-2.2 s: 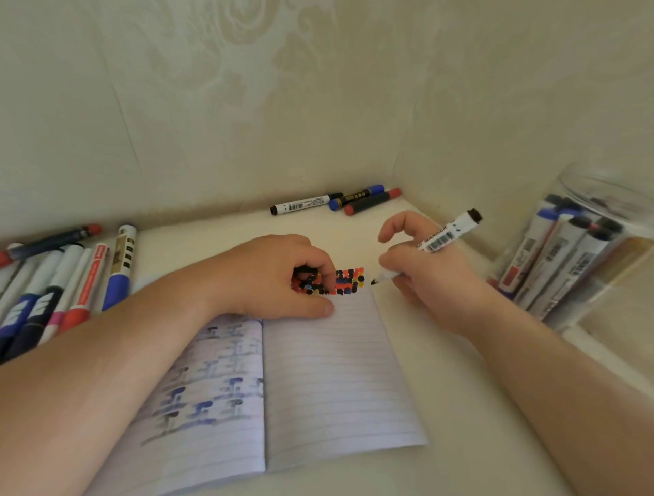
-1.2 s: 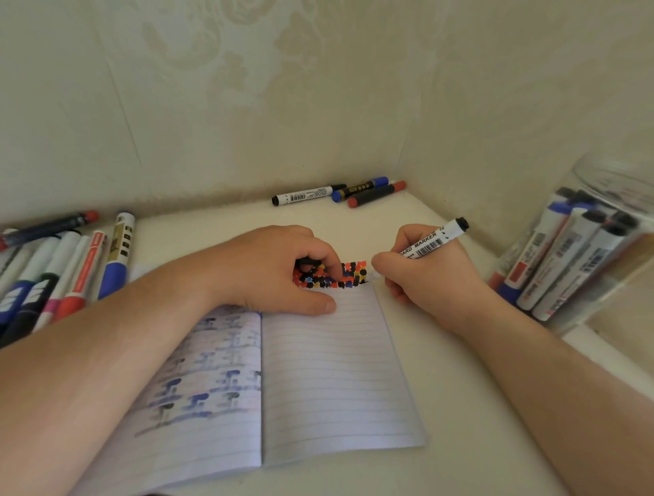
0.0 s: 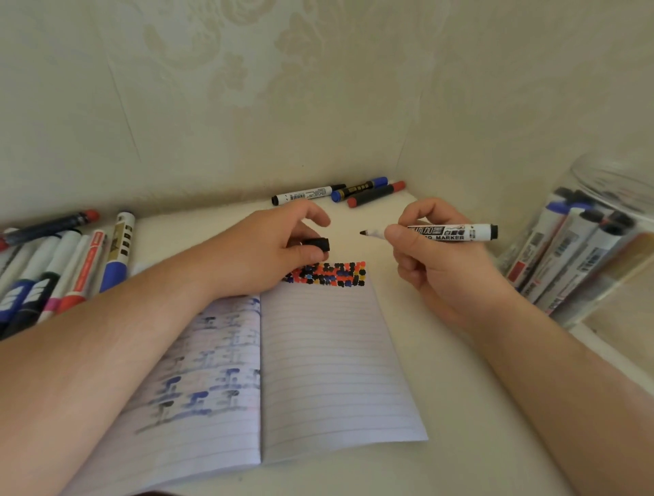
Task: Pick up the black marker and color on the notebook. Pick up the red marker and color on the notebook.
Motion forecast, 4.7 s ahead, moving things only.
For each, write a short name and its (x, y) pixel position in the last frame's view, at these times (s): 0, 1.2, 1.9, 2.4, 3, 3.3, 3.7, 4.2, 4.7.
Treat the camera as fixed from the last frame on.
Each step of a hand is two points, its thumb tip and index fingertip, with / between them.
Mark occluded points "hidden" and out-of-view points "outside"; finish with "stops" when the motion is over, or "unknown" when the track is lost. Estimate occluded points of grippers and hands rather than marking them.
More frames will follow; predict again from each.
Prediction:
white marker with black ends: (431, 233) (370, 243) outside outside hidden hidden hidden hidden hidden
black marker cap: (315, 244) (332, 246) (509, 127) hidden hidden hidden hidden hidden hidden
red marker with black barrel: (377, 193) (377, 193) (377, 193) (377, 193) (377, 193) (377, 193) (365, 195) (363, 216) (339, 213)
red marker cap: (354, 202) (354, 202) (354, 202) (354, 202) (354, 202) (354, 202) (352, 202) (338, 263) (320, 251)
left hand: (321, 251)/(333, 229) (333, 267)/(326, 250) (323, 289)/(337, 263) (320, 295)/(334, 279) (322, 294)/(334, 279) (326, 287)/(341, 271) (322, 278)/(332, 268) (324, 232)/(332, 210) (308, 218)/(317, 218)
right hand: (384, 231)/(405, 228) (394, 216)/(406, 237) outside outside (636, 199)/(638, 197) (396, 214)/(374, 195) (368, 207)/(359, 201) (388, 172)/(378, 170) (375, 203)/(371, 193)

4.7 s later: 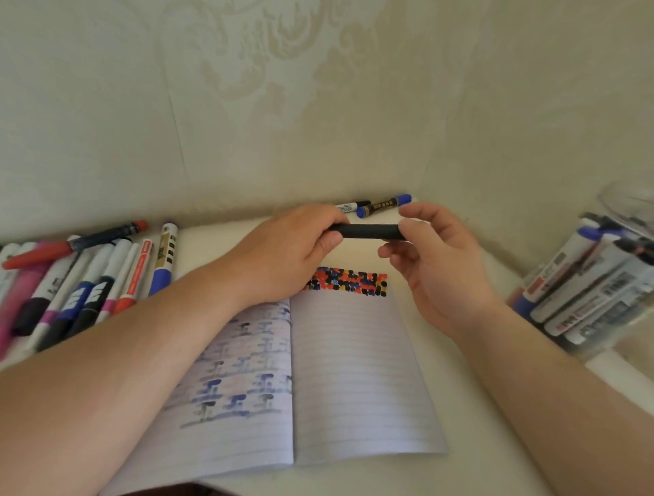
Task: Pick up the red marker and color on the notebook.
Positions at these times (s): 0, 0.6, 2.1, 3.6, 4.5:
red marker with black barrel: (368, 231) (404, 241) (448, 266) (434, 248) (393, 246)
red marker cap: (348, 266) (328, 251) hidden (352, 247) (351, 240)
left hand: (338, 235)/(346, 235) (367, 278)/(372, 235) (356, 323)/(361, 285) (355, 260)/(357, 244) (338, 234)/(336, 245)
right hand: (402, 223)/(398, 213) (387, 229)/(380, 224) (415, 272)/(433, 278) (450, 228)/(417, 242) (425, 236)/(417, 249)

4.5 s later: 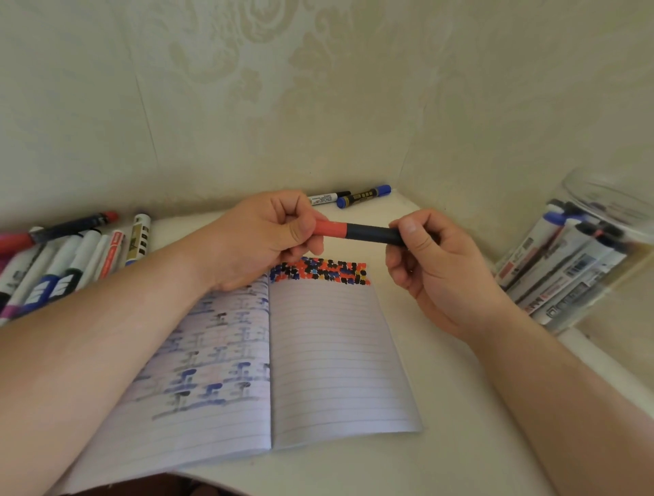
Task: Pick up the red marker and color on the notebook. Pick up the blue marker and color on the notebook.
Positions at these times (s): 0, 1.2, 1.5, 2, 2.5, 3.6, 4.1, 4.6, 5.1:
red marker with black barrel: (370, 233) outside outside (573, 305) hidden hidden hidden hidden hidden
red marker cap: (329, 228) outside outside (541, 337) hidden hidden hidden hidden hidden
blue marker with black and gold barrel: (364, 195) (364, 195) (364, 195) (364, 195) (362, 194) (363, 231) (410, 215) (417, 210) (412, 215)
blue marker cap: (382, 190) (382, 190) (382, 190) (382, 190) (383, 189) (309, 242) (298, 227) (287, 211) (286, 226)
open lined notebook: (270, 351) (270, 351) (270, 351) (270, 351) (270, 351) (270, 351) (273, 351) (292, 367) (310, 340)
left hand: (315, 221)/(314, 232) (321, 312)/(337, 274) (319, 313)/(337, 275) (312, 308)/(331, 268) (304, 309)/(329, 255) (333, 246)/(337, 241) (282, 337)/(289, 264) (313, 318)/(322, 246) (330, 295)/(322, 265)
right hand: (401, 223)/(394, 235) outside outside outside (369, 217)/(354, 205) (340, 220)/(357, 234) (389, 202)/(388, 212) (396, 196)/(394, 207) (370, 213)/(382, 217)

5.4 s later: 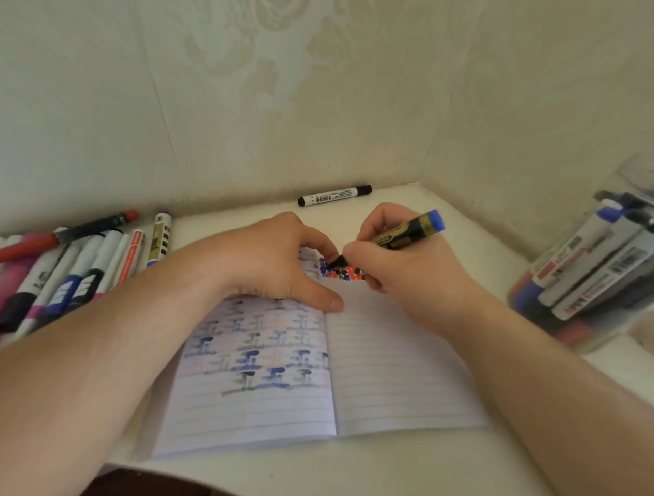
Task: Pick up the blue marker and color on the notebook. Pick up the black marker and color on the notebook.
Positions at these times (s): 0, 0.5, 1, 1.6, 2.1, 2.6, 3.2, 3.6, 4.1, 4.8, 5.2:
blue marker with black and gold barrel: (388, 240) (379, 244) (375, 247) (378, 247) (375, 247) (400, 212) (367, 213) (357, 212) outside outside outside
blue marker cap: hidden hidden hidden hidden hidden (316, 217) (324, 209) (312, 208) (620, 86) (643, 298) hidden
left hand: (346, 308)/(341, 260) (332, 306)/(334, 267) (327, 306)/(328, 275) (330, 304)/(330, 271) (329, 305)/(333, 271) (316, 233)/(325, 205) (315, 198)/(333, 205) (306, 181)/(310, 204) (343, 227)/(361, 222) (339, 226)/(357, 229) (343, 225)/(362, 230)
right hand: (349, 250)/(366, 250) (345, 253)/(366, 258) (342, 258)/(362, 263) (343, 255)/(363, 261) (345, 257)/(365, 263) (410, 203)/(386, 202) (384, 209)/(383, 215) (376, 209)/(374, 209) outside outside outside

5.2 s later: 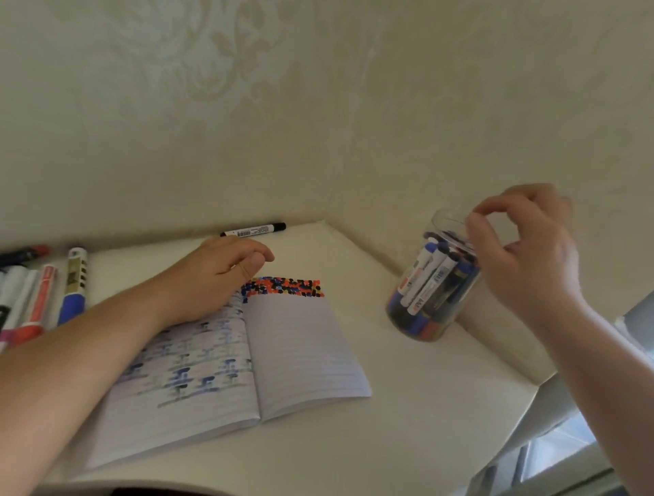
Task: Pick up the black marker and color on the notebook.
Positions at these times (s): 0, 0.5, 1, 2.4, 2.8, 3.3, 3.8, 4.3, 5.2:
white marker with black ends: (253, 230) (246, 230) (271, 216) (291, 269) (293, 270) (290, 272) (295, 269) (303, 244) (288, 255)
black marker cap: (279, 226) hidden hidden hidden hidden hidden hidden (238, 250) (271, 274)
left hand: (260, 255)/(276, 259) (199, 254)/(232, 223) (250, 238)/(255, 229) (255, 316)/(256, 292) (254, 317)/(256, 292) (254, 317)/(256, 292) (253, 314)/(256, 289) (229, 257)/(240, 248) (267, 296)/(257, 270)
right hand: (473, 219)/(471, 222) (266, 243)/(253, 227) (273, 207)/(271, 221) (268, 281)/(282, 282) (269, 282)/(282, 283) (266, 284)/(280, 286) (270, 278)/(285, 279) (312, 237)/(296, 240) (294, 235)/(300, 228)

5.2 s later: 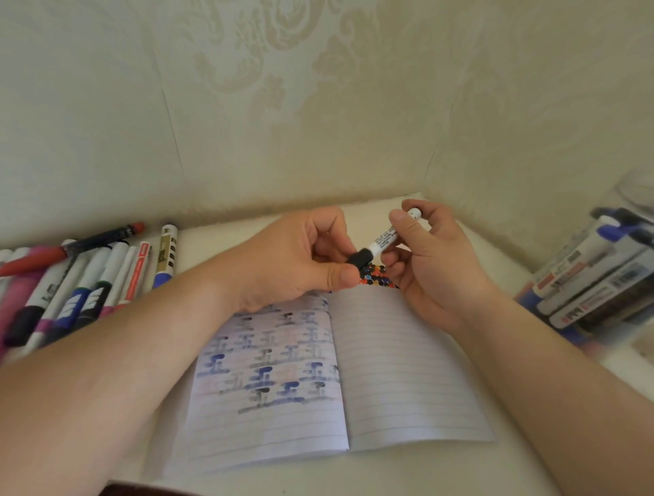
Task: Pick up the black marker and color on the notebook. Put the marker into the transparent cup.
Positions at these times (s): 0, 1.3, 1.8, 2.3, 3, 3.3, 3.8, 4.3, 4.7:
white marker with black ends: (386, 239) outside outside outside outside outside outside outside outside
black marker cap: (360, 259) hidden hidden hidden hidden hidden outside hidden hidden
transparent cup of markers: (593, 272) (593, 272) (593, 272) (593, 272) (593, 272) (593, 272) (593, 272) (582, 290) (569, 307)
left hand: (358, 290)/(346, 257) (345, 281)/(358, 285) (349, 276)/(360, 280) (351, 275)/(363, 277) (349, 277)/(367, 281) (351, 274)/(363, 282) outside outside/(629, 243) outside/(620, 256)
right hand: (391, 212)/(398, 203) outside outside outside outside outside outside outside outside

